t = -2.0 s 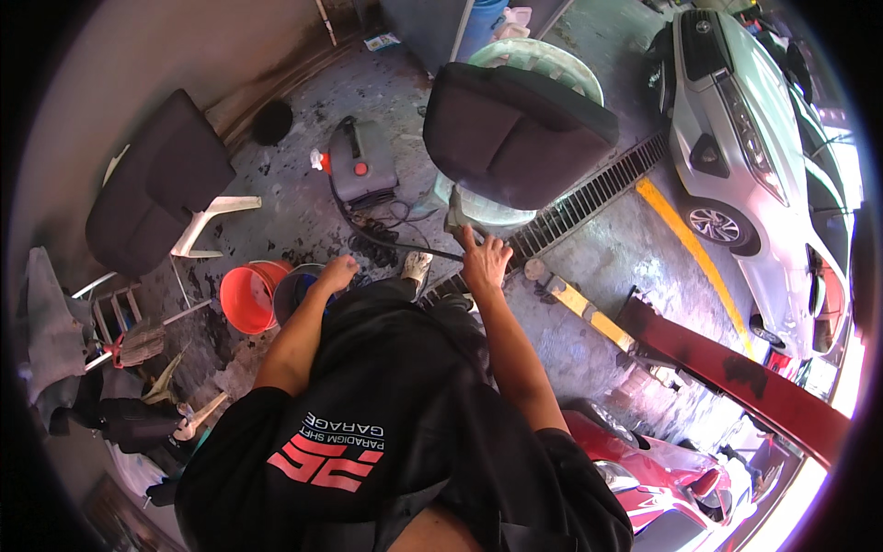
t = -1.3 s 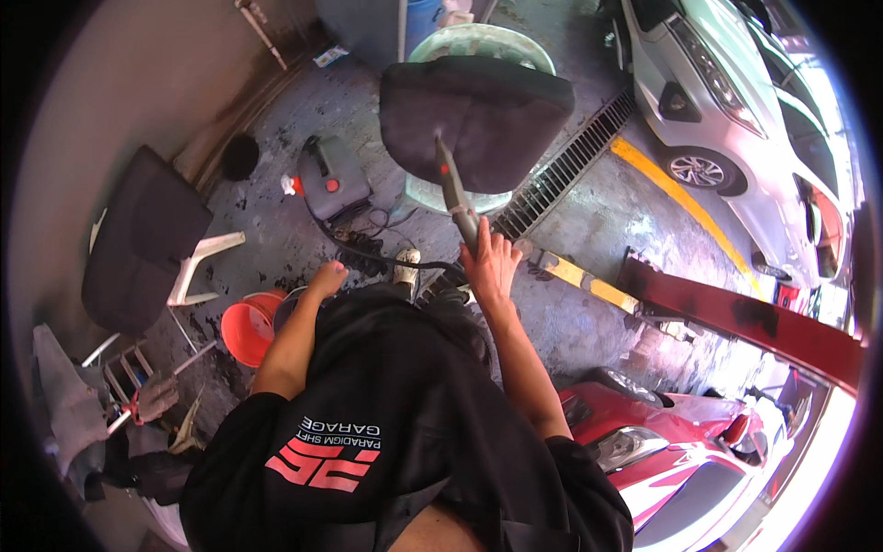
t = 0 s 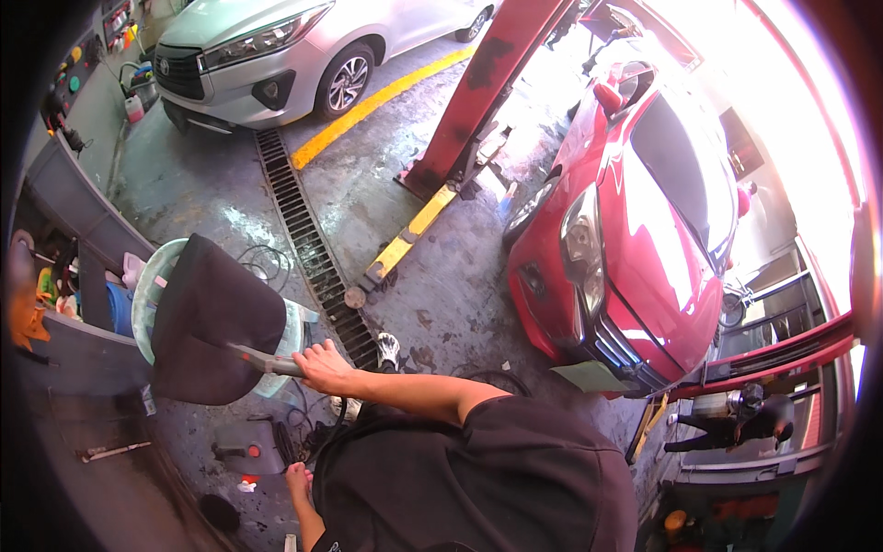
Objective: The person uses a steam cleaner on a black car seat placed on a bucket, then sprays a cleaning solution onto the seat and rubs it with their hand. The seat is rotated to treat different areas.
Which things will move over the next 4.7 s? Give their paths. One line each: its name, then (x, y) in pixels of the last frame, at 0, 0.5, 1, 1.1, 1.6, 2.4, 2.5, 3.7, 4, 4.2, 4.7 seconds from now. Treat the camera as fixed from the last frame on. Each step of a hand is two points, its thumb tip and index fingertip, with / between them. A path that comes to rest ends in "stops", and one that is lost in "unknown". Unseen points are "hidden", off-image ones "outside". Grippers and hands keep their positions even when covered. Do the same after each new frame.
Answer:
gray steam cleaner gun with hose: (268, 363) (269, 358) (258, 349) (269, 354) (277, 337) (305, 319) (302, 315) (298, 364) (290, 286) (297, 302) (238, 284)
left hand: (301, 459)/(302, 460) (300, 455)/(301, 455) (304, 456)/(308, 462) (306, 458)/(309, 463) (312, 454)/(310, 458) (318, 455)/(317, 459) (318, 455)/(317, 459) (314, 459)/(313, 463) (316, 458)/(314, 462) (313, 452)/(312, 456) (311, 452)/(310, 456)
right hand: (303, 381)/(294, 356) (301, 377)/(293, 355) (310, 376)/(298, 346) (311, 375)/(300, 346) (317, 360)/(306, 328) (334, 344)/(329, 314) (334, 343)/(329, 313) (336, 367)/(316, 347) (331, 322)/(324, 289) (334, 326)/(327, 295) (273, 318)/(272, 283)

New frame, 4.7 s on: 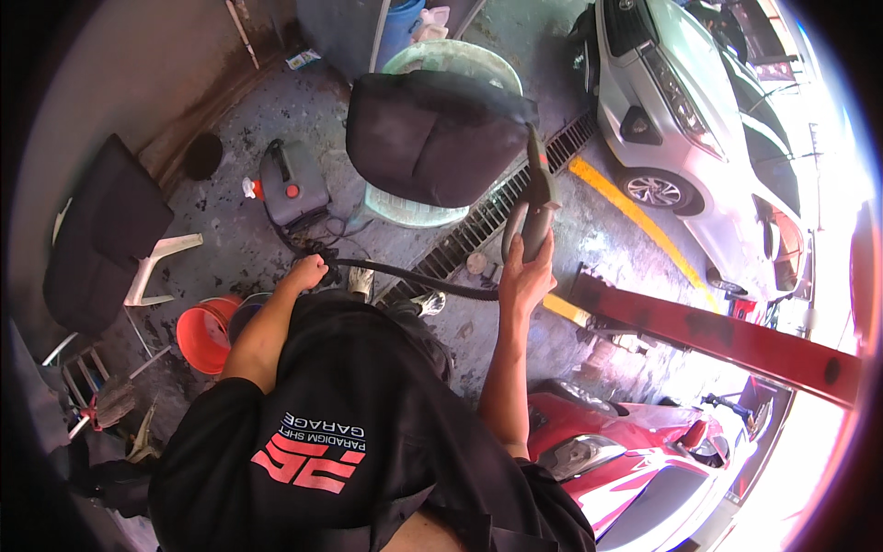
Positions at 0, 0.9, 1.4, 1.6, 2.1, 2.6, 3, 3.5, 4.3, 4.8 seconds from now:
gray steam cleaner gun with hose: (539, 193) (419, 134) (377, 160) (327, 173) (321, 208) (315, 235) (335, 243) (339, 262) (385, 253) (433, 231)
left hand: (328, 267)/(321, 265) (398, 188)/(387, 178) (344, 201)/(332, 180) (322, 213)/(306, 197) (324, 235)/(303, 230) (328, 269)/(308, 263) (342, 269)/(316, 267) (344, 280)/(324, 280) (392, 285)/(361, 270) (425, 279)/(410, 257)
right hand: (516, 239)/(546, 229) (390, 211)/(411, 171) (502, 263)/(505, 250) (519, 289)/(522, 282) (545, 292)/(545, 283) (545, 270)/(544, 262) (539, 267)/(537, 258) (546, 274)/(543, 264) (542, 279)/(537, 269) (533, 283)/(530, 272)

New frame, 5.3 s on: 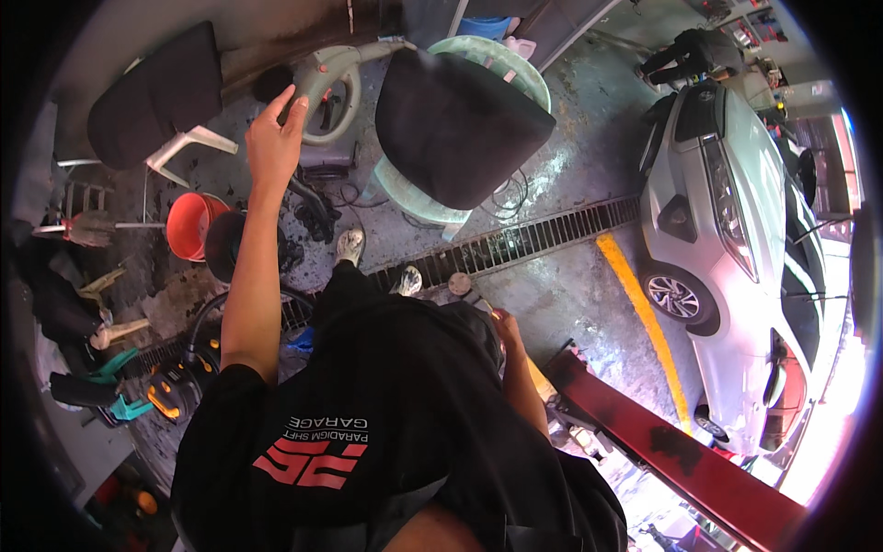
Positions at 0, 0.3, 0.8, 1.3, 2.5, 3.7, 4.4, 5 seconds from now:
gray steam cleaner gun with hose: (324, 72) (340, 56) (425, 63) (393, 71) (396, 158) (454, 210) (510, 261) (521, 254)
left hand: (303, 98)/(290, 88) (311, 78)/(300, 70) (397, 74)/(382, 62) (366, 90)/(347, 72) (369, 206)/(354, 167) (421, 277)/(422, 216) (302, 251)/(302, 234) (279, 264)/(274, 256)
right hand: (487, 314)/(492, 308) (482, 317)/(489, 309) (481, 314)/(487, 309) (480, 317)/(484, 312) (479, 329)/(485, 323) (425, 220)/(432, 234) (497, 284)/(485, 279) (516, 276)/(503, 267)

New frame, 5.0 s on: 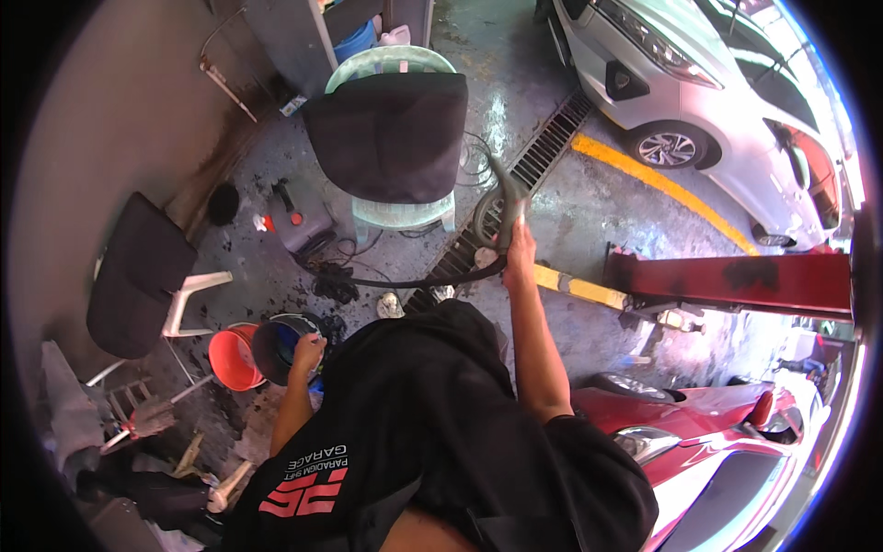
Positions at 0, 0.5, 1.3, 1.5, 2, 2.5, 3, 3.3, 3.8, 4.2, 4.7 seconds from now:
gray steam cleaner gun with hose: (512, 197) (519, 165) (482, 180) (492, 201) (482, 201) (479, 208) (485, 207) (479, 219) (444, 216) (375, 237) (323, 234)
left hand: (327, 338)/(319, 335) (329, 335)/(319, 332) (338, 327)/(335, 327) (333, 308)/(331, 303) (321, 298)/(319, 294) (327, 293)/(324, 289) (426, 273)/(421, 252) (465, 296)/(460, 274) (454, 272)/(433, 272) (397, 268)/(394, 280) (347, 270)/(358, 280)
right hand: (520, 216)/(505, 217) (529, 191)/(515, 192) (493, 206)/(494, 203) (495, 211)/(491, 217) (489, 220)/(483, 231) (481, 227)/(477, 237) (483, 225)/(483, 232) (474, 230)/(469, 243) (429, 249)/(433, 251) (411, 265)/(413, 254) (407, 231)/(407, 231)

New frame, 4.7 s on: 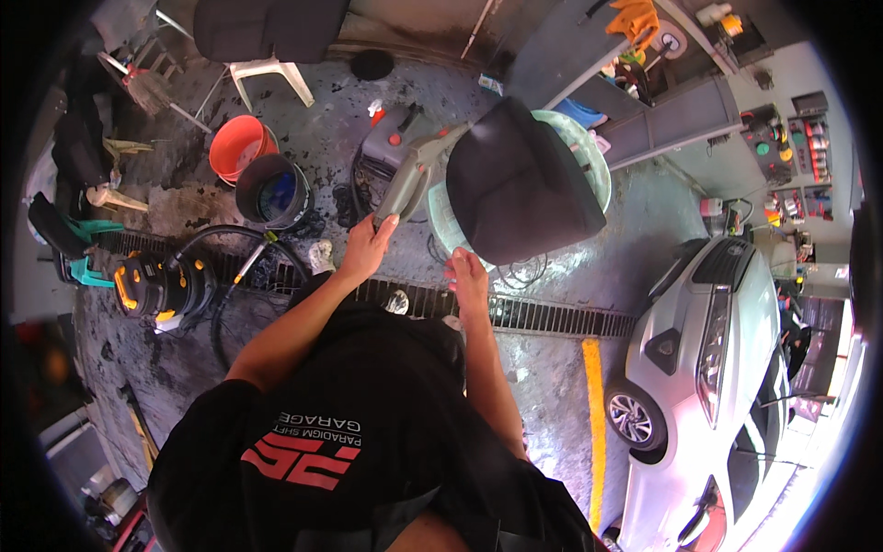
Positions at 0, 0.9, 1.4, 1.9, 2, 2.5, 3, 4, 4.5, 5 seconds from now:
gray steam cleaner gun with hose: (411, 177) (318, 184) (361, 164) (375, 155) (379, 143) (414, 112) stops
orange spray bottle with white trigger: (377, 115) (377, 115) (377, 115) (377, 115) (377, 115) (377, 115) (383, 117) (393, 116) (444, 235) (410, 242)
left hand: (395, 218)/(388, 232) (311, 206)/(311, 224) (341, 203)/(326, 208) (367, 172)/(352, 182) (372, 157)/(358, 169) (413, 123)/(400, 132) (387, 116)/(376, 111) (387, 93)/(409, 96) (416, 151)/(450, 133) (303, 160)/(311, 155)
right hand: (456, 253)/(453, 252) (368, 176)/(382, 179) (347, 164)/(362, 174) (378, 189)/(407, 198) (389, 203)/(412, 208) (390, 262)/(403, 271) (362, 225)/(373, 240) (379, 114)/(412, 107) (449, 204)/(487, 196) (434, 201)/(454, 210)

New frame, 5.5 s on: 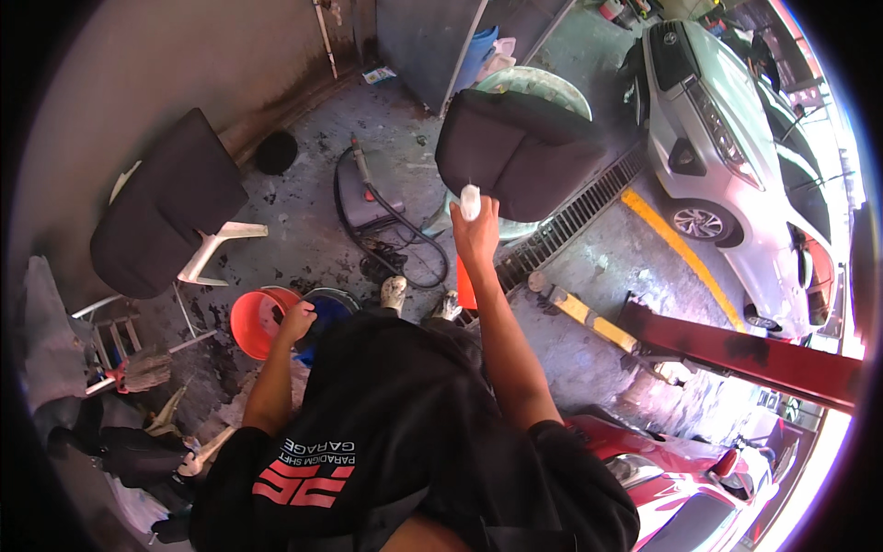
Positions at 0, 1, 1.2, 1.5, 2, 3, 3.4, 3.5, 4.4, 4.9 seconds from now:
orange spray bottle with white trigger: (468, 262) (445, 259) (461, 234) (495, 235) (505, 266) (529, 277) (589, 257) (607, 242) (666, 193) (658, 222)
left hand: (314, 315)/(311, 306) (277, 320)/(276, 312) (283, 311)/(282, 304) (295, 300)/(294, 293) (308, 284)/(307, 277) (326, 257)/(325, 249) (330, 266)/(327, 263) (327, 271)/(323, 268) (375, 324)/(369, 322) (383, 297)/(374, 293)
right hand: (454, 203)/(475, 201) (442, 209)/(457, 208) (456, 182)/(473, 185) (491, 170)/(510, 174) (496, 209)/(515, 209) (524, 215)/(538, 217) (589, 198)/(596, 191) (602, 183)/(606, 177) (652, 147)/(640, 135) (648, 193)/(643, 178)

